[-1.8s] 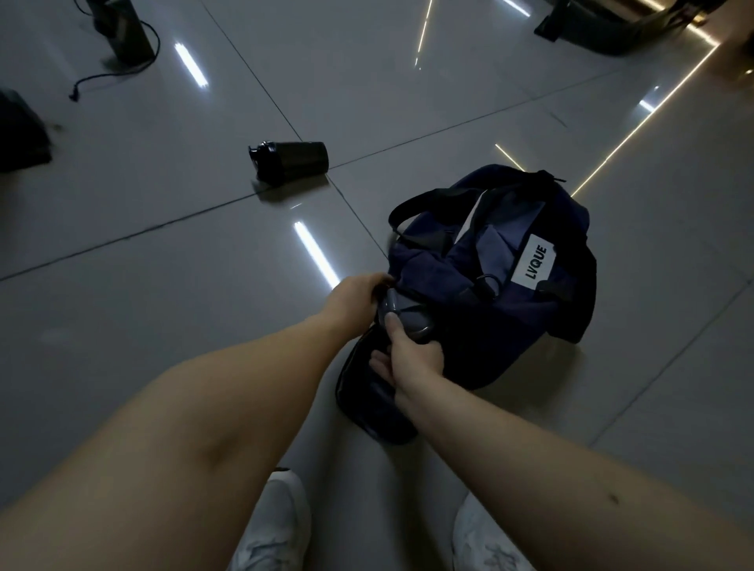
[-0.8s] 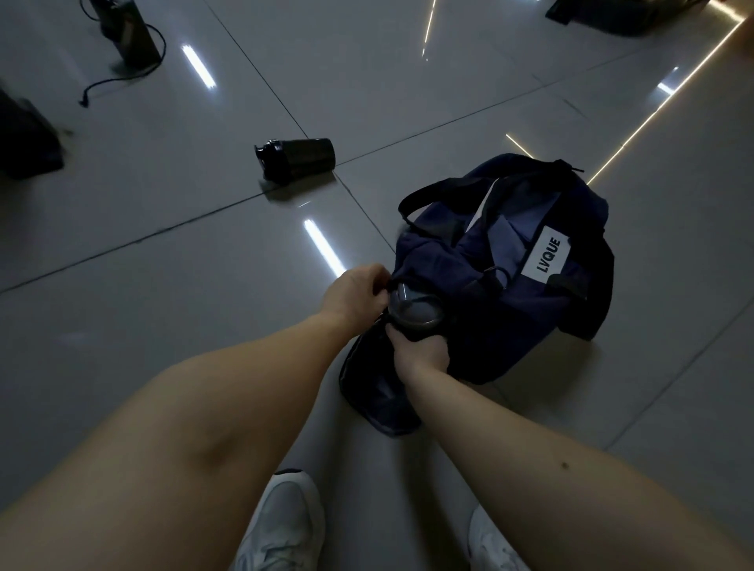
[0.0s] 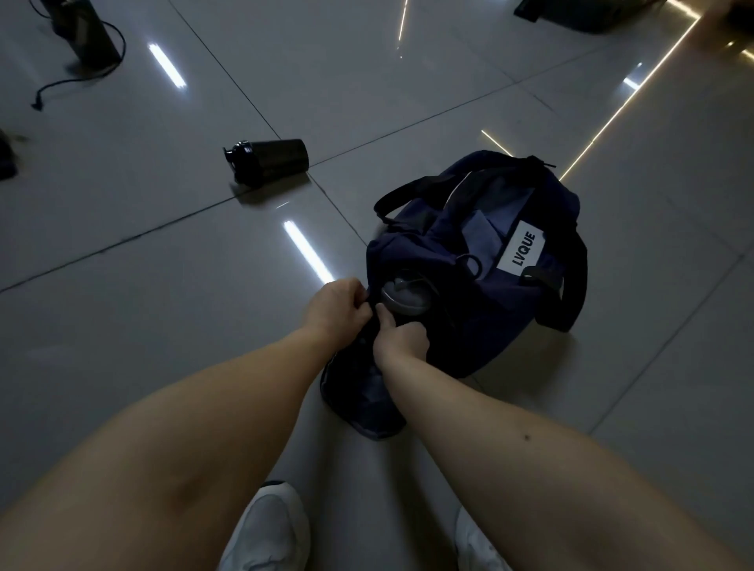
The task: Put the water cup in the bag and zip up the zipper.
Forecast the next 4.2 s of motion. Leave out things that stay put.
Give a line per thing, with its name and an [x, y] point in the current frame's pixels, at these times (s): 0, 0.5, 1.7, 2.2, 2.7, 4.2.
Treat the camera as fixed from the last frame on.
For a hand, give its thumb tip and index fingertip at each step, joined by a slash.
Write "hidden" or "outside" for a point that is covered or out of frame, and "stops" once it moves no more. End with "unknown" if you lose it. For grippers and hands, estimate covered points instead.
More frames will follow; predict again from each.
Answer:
navy LVQUE duffel bag: [469, 268] [473, 265] [469, 260] [444, 287] stops
water cup with gray lid: [406, 299] [405, 300] [399, 297] [392, 290] [385, 283] [385, 283]
black shaker bottle: [267, 161] [267, 161] [267, 161] [267, 161] [270, 150] [302, 178]
left hand: [365, 304]/[357, 304] [370, 292]/[361, 292] [375, 271]/[373, 274] [280, 227]/[286, 228] [254, 171]/[246, 141] [263, 188]/[243, 106]
right hand: [379, 301]/[399, 329] [379, 304]/[396, 327] [371, 298]/[379, 316] [333, 242]/[340, 238] [291, 167]/[294, 145] [283, 211]/[295, 160]

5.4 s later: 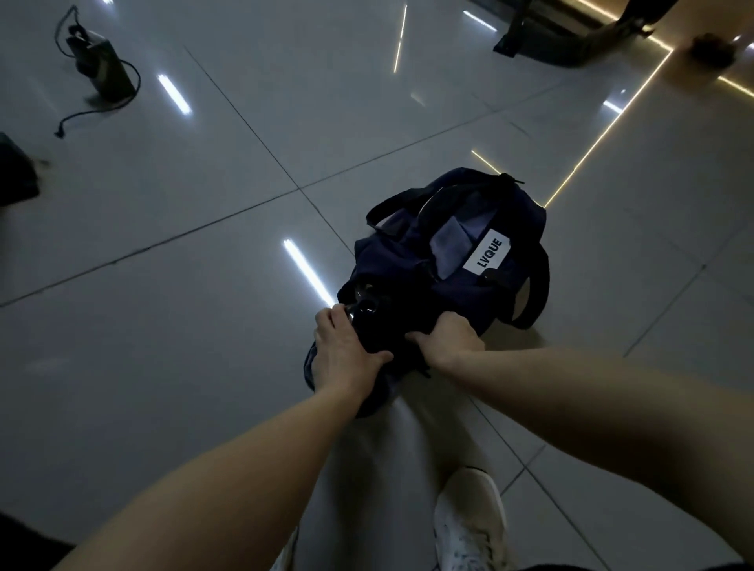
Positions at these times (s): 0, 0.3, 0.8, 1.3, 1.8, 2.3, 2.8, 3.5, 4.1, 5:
navy LVQUE duffel bag: [448, 265] [445, 264] [445, 260] [445, 260] [443, 258] [444, 261] [437, 261] [437, 262] [435, 268] [430, 314]
black shaker bottle: [379, 316] [377, 315] [401, 324] [392, 314] [396, 309] [395, 309] hidden hidden hidden hidden
left hand: [389, 351]/[342, 307] [390, 353]/[346, 307] [420, 350]/[379, 299] [412, 338]/[376, 296] [413, 325]/[381, 293] [414, 327]/[386, 306] [399, 296]/[395, 307] [385, 294]/[384, 304] [367, 278]/[369, 284] [333, 258]/[332, 268]
right hand: [408, 333]/[431, 335] [427, 325]/[435, 334] [432, 321]/[438, 334] [423, 332]/[434, 339] [425, 337]/[437, 349] [423, 341]/[434, 355] [416, 279]/[423, 257] [417, 303]/[428, 286] [492, 236]/[533, 219] [509, 347]/[519, 357]

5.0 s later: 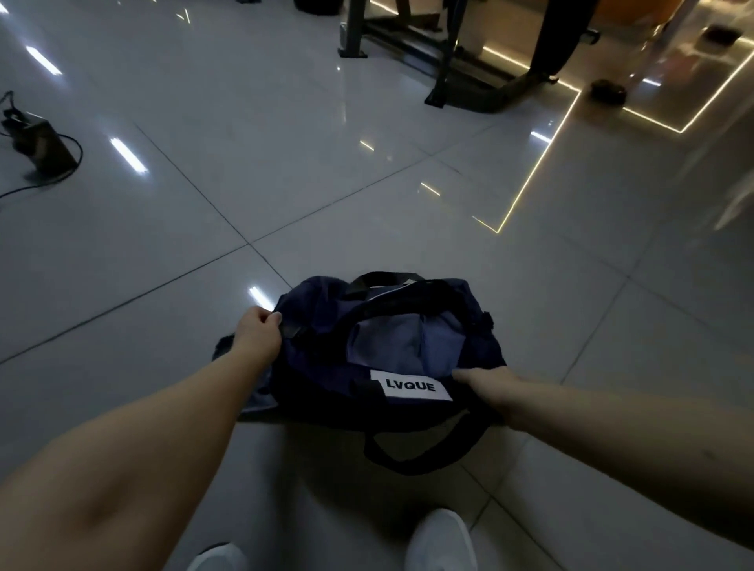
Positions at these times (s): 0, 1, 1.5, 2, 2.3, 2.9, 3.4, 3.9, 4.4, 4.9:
navy LVQUE duffel bag: [383, 353] [394, 350] [395, 352] [384, 343] [382, 341] [384, 341] [388, 336] [385, 336] [388, 337] [400, 352]
left hand: [277, 313]/[276, 322] [273, 310]/[273, 322] [374, 269]/[367, 259] [527, 343]/[501, 323] [512, 334]/[507, 328] [481, 322]/[484, 318] [497, 317]/[499, 320] [482, 315]/[480, 317] [465, 307]/[461, 305] [426, 301]/[421, 311]
right hand: [453, 379]/[464, 387] [520, 347]/[519, 351] [507, 331]/[505, 326] [510, 328]/[508, 332] [506, 329]/[506, 334] [510, 332]/[508, 334] [502, 328]/[493, 322] [498, 322]/[491, 320] [478, 329]/[476, 321] [457, 323]/[446, 311]

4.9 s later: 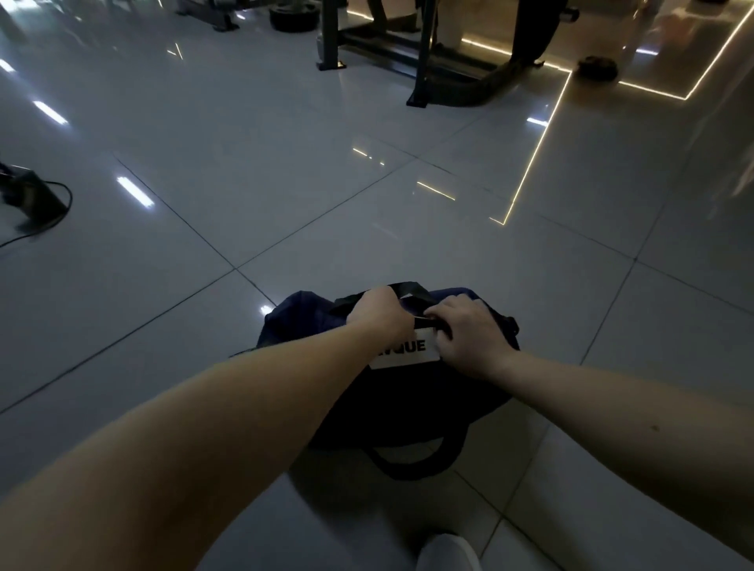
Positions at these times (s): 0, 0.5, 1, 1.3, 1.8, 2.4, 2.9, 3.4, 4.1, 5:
navy LVQUE duffel bag: [383, 371] [378, 371] [363, 376] [363, 380] [361, 379] [365, 371] [361, 369] [363, 365] [362, 364] [389, 362]
left hand: [405, 314]/[400, 326] [354, 318]/[351, 331] [338, 331]/[327, 346] [301, 336]/[292, 346] [265, 347]/[255, 357] [255, 322]/[253, 347] [268, 335]/[264, 348] [255, 305]/[268, 344] [236, 341]/[249, 362] [225, 392]/[205, 388]
right hand: [440, 333]/[430, 322] [426, 329]/[424, 327] [352, 340]/[353, 329] [358, 337]/[361, 334] [361, 333]/[365, 331] [299, 387]/[305, 351] [291, 379]/[305, 401] [277, 390]/[292, 392] [242, 398]/[263, 334] [259, 396]/[270, 336]

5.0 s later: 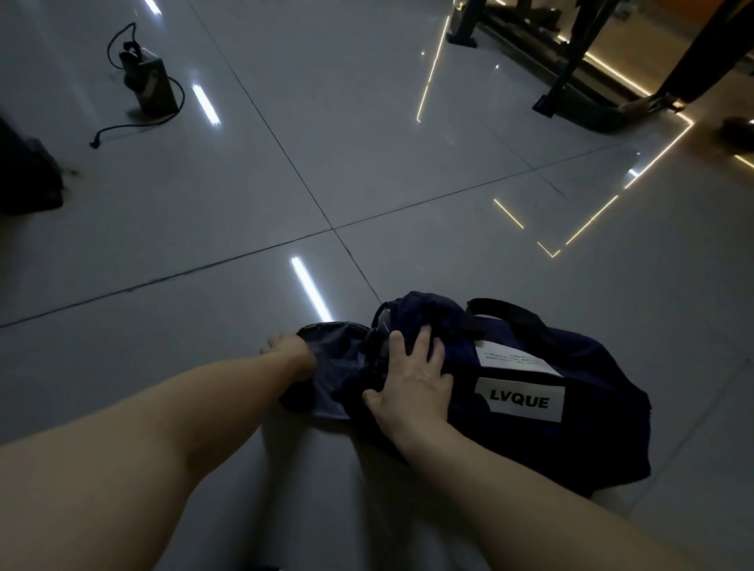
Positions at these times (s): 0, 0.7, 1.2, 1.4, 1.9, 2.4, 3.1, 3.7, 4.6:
navy LVQUE duffel bag: [501, 394] [496, 393] [514, 406] [555, 417] [620, 409] [623, 419] [613, 410] stops
left hand: [304, 357]/[281, 343] [343, 342]/[327, 347] [412, 366]/[405, 373] [461, 406]/[456, 414] [524, 447]/[519, 454] [505, 464]/[473, 423] [562, 446]/[526, 431] [566, 444]/[533, 433] [446, 522]/[462, 477]
right hand: [367, 387]/[395, 327] [377, 386]/[420, 326] [434, 392]/[429, 346] [502, 427]/[478, 377] [565, 467]/[586, 402] [587, 483]/[590, 476] [593, 459]/[600, 473] [565, 461]/[570, 483] [565, 459]/[570, 489]

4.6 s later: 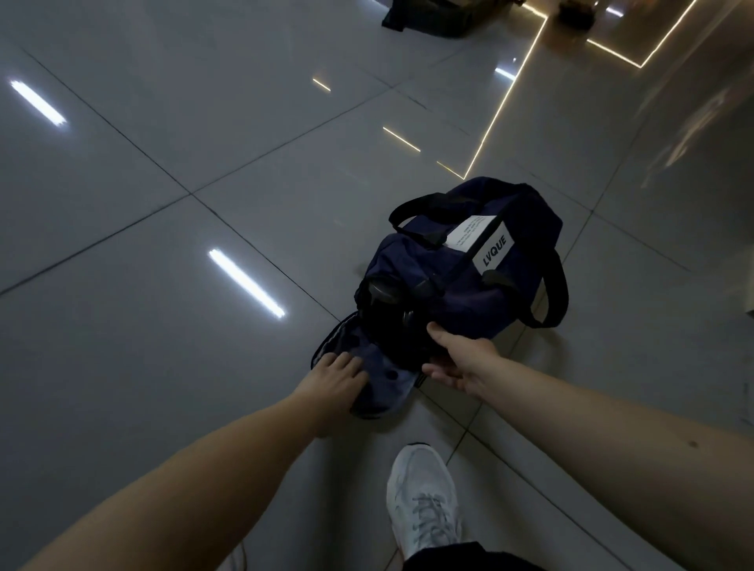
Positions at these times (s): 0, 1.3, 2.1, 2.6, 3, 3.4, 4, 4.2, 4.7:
navy LVQUE duffel bag: [457, 268] [475, 263] [467, 257] [466, 262] stops
left hand: [352, 414]/[360, 375] [401, 304]/[395, 311] [418, 284]/[412, 283] [398, 318]/[417, 292] [419, 323]/[432, 304] [416, 321]/[424, 310] [418, 317]/[425, 308] [418, 316]/[424, 309] [424, 315]/[432, 306]
right hand: [425, 324]/[440, 348] [428, 325]/[446, 307] [404, 350]/[440, 303] [427, 339]/[438, 320] [431, 335]/[440, 324] [470, 373]/[466, 377] [423, 374]/[417, 376] [422, 380]/[419, 379] [440, 366]/[439, 367]

